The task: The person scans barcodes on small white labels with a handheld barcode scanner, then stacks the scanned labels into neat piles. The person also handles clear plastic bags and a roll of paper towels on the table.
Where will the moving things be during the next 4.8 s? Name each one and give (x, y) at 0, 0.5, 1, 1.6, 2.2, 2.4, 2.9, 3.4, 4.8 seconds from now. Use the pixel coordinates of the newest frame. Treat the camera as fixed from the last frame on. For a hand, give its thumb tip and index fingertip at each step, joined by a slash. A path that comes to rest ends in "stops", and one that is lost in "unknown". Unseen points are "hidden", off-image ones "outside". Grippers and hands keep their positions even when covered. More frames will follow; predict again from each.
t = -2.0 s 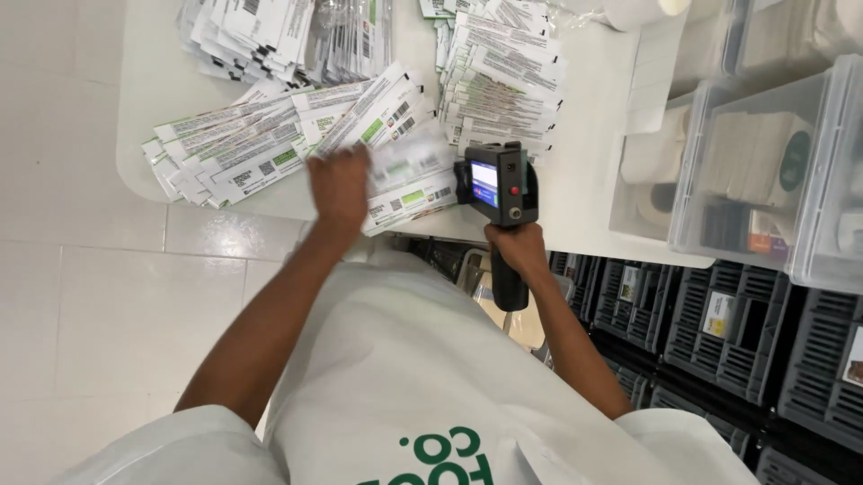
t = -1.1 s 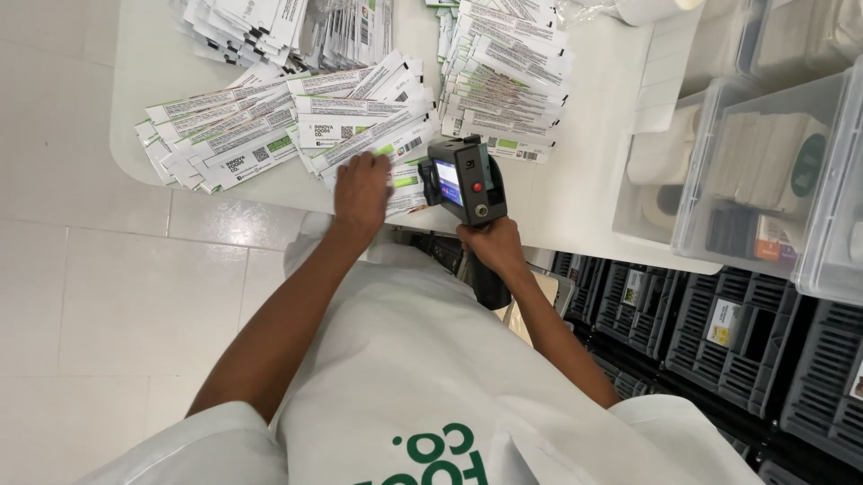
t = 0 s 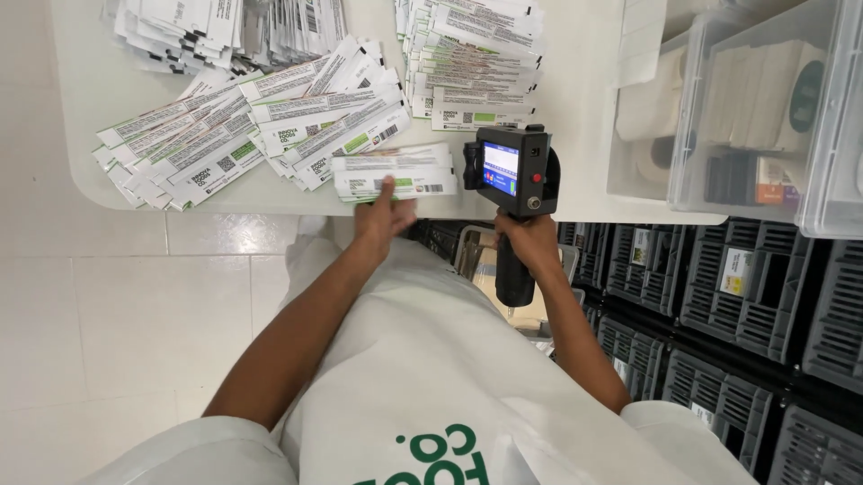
black handheld scanner: (516, 175) (443, 194) (455, 191) (492, 189) (483, 190) (444, 195) (445, 195) (502, 187) (445, 192)
left hand: (390, 176)/(386, 200) (372, 190)/(370, 182) (371, 182)/(361, 163) (337, 162)/(336, 160) (337, 159)/(335, 148) (367, 199)/(362, 184) (368, 197)/(367, 181) (356, 181)/(358, 182) (376, 200)/(369, 183)
right hand: (491, 223)/(491, 232) (436, 234)/(445, 243) (441, 237)/(448, 241) (472, 229)/(475, 237) (462, 233)/(466, 238) (438, 234)/(445, 245) (434, 239)/(442, 245) (478, 232)/(484, 238) (435, 234)/(448, 244)

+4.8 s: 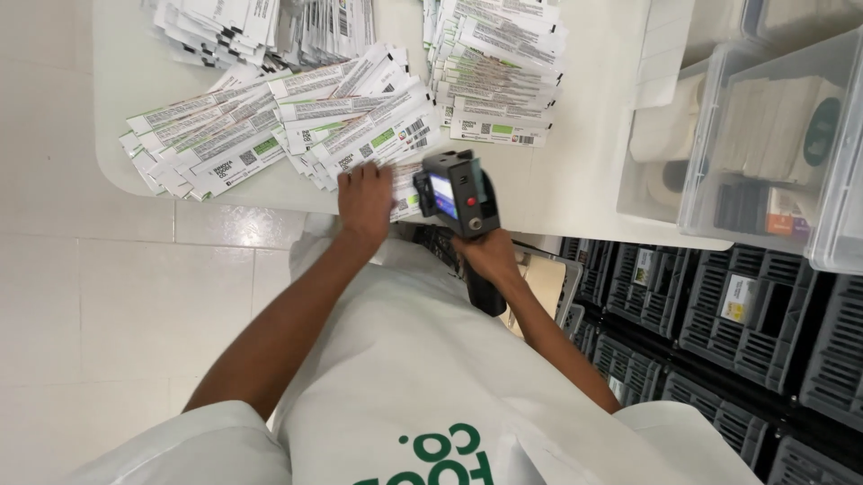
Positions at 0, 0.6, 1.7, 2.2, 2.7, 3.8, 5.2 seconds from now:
black handheld scanner: (460, 197) (454, 197) (459, 196) (455, 199) (520, 180) (458, 194) (500, 185)
left hand: (390, 200)/(385, 183) (387, 196)/(381, 183) (378, 194)/(382, 182) (378, 179)/(373, 163) (387, 200)/(384, 187) (387, 199)/(382, 188) (366, 175)/(368, 173)
right hand: (447, 237)/(459, 248) (449, 235)/(460, 246) (451, 237)/(458, 247) (452, 236)/(463, 244) (498, 224)/(510, 224) (456, 238)/(469, 242) (489, 232)/(493, 245)

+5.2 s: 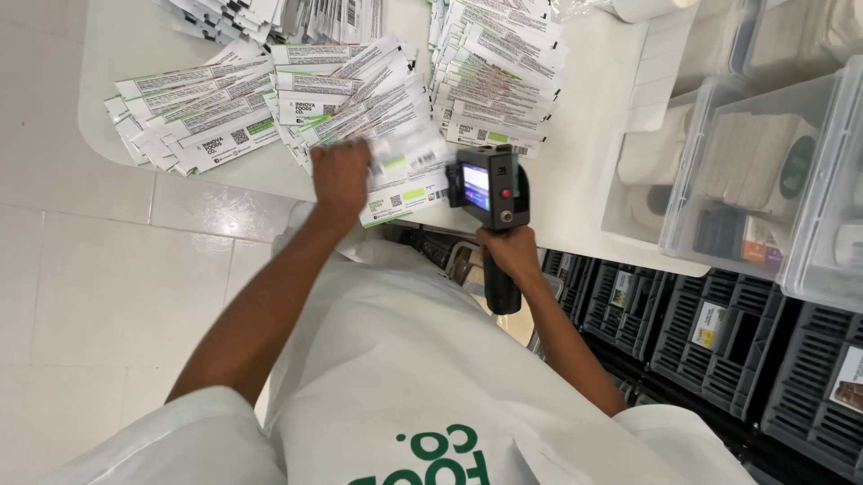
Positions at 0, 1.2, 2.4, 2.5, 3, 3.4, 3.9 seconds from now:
black handheld scanner: (492, 190) (492, 183) (453, 190) (467, 185) (458, 188) (456, 189) (489, 180)
left hand: (359, 169)/(361, 167) (376, 184)/(375, 184) (384, 201)/(377, 187) (382, 201)/(381, 193) (376, 199)/(378, 196) (387, 198)/(381, 182) (350, 166)/(350, 154)
right hand: (478, 235)/(480, 249) (477, 229)/(480, 239) (448, 234)/(456, 241) (461, 231)/(470, 238) (450, 233)/(460, 238) (452, 238)/(460, 246) (471, 223)/(481, 232)

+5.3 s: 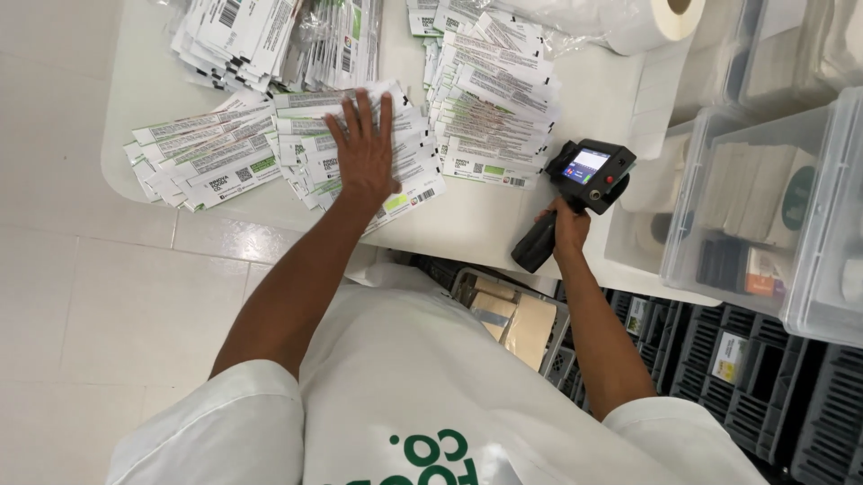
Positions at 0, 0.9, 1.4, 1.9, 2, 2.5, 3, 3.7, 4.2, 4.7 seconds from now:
bunch of white and green labels: (361, 155) (375, 179) (369, 177) (277, 168) (278, 166) (364, 167) (425, 172) (514, 180) (549, 138) (582, 135)
left hand: (398, 189)/(384, 95) (397, 166)/(348, 120) (372, 195)/(364, 171) (291, 186)/(248, 151) (295, 186)/(267, 160) (361, 207)/(347, 124) (417, 184)/(425, 174) (546, 112)/(488, 56) (532, 207)/(526, 146) (618, 3)/(607, 12)
right hand: (551, 205)/(551, 208) (401, 202)/(434, 196) (375, 195)/(402, 179) (291, 198)/(320, 173) (292, 199)/(320, 173) (358, 207)/(405, 149) (427, 214)/(451, 144) (503, 181)/(490, 154) (523, 135)/(532, 129) (571, 117)/(574, 109)

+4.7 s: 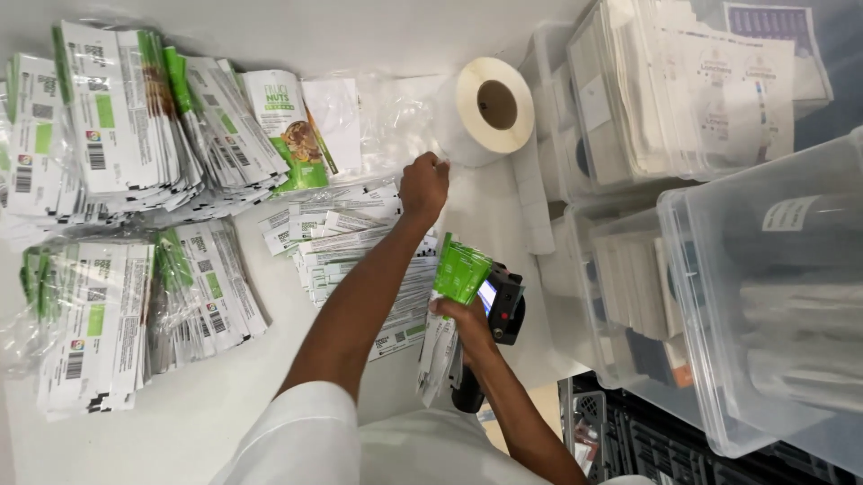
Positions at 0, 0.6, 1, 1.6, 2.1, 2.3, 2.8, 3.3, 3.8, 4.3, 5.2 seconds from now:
bunch of white and green labels: (450, 307) (432, 300) (421, 340) (381, 388) (359, 391) (352, 394) (358, 382) (344, 387) (358, 396) (346, 393) (136, 299)
bunch of white and green labels: (344, 256) (344, 256) (344, 256) (344, 256) (344, 256) (344, 256) (344, 256) (344, 256) (344, 256) (344, 256) (376, 281)
clear plastic bag: (421, 156) (379, 280) (352, 318) (333, 319) (321, 314) (316, 325) (319, 312) (280, 348) (324, 348) (327, 357) (99, 253)
left hand: (442, 163)/(438, 168) (390, 282)/(395, 262) (329, 327)/(332, 314) (320, 344)/(332, 338) (305, 350)/(320, 343) (293, 358)/(309, 354) (299, 344)/(312, 337) (290, 391)/(298, 378) (323, 424)/(280, 389) (369, 431)/(346, 385) (382, 264)/(361, 209)
right hand: (428, 304)/(438, 277) (409, 335)/(410, 306) (399, 385)/(401, 361) (359, 449)/(356, 416) (324, 458)/(320, 423) (320, 460)/(312, 427) (329, 443)/(328, 397) (336, 444)/(316, 375) (305, 459)/(345, 360) (316, 469)/(335, 417) (398, 347)/(433, 344)

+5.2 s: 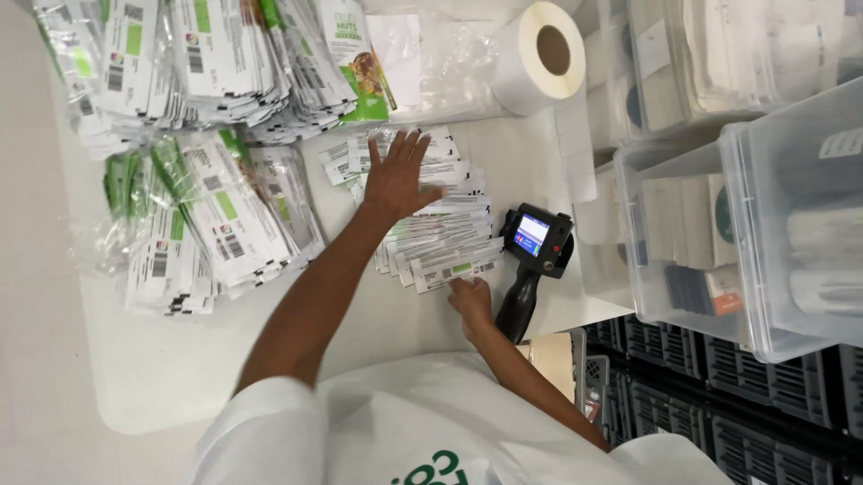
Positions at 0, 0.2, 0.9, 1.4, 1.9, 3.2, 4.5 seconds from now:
bunch of white and green labels: (429, 216) (422, 209) (424, 206) (426, 215) (433, 228) (432, 250) (425, 327)
left hand: (446, 192)/(427, 139) (445, 192)/(405, 163) (449, 167)/(387, 137) (459, 179)/(398, 157) (447, 246)/(417, 209) (432, 288)/(424, 219) (456, 249)/(461, 262)
right hand: (449, 278)/(476, 281) (442, 254)/(465, 248) (444, 213)/(467, 223) (444, 231)/(460, 232) (442, 238)/(454, 221) (432, 284)/(453, 209) (417, 311)/(395, 277)

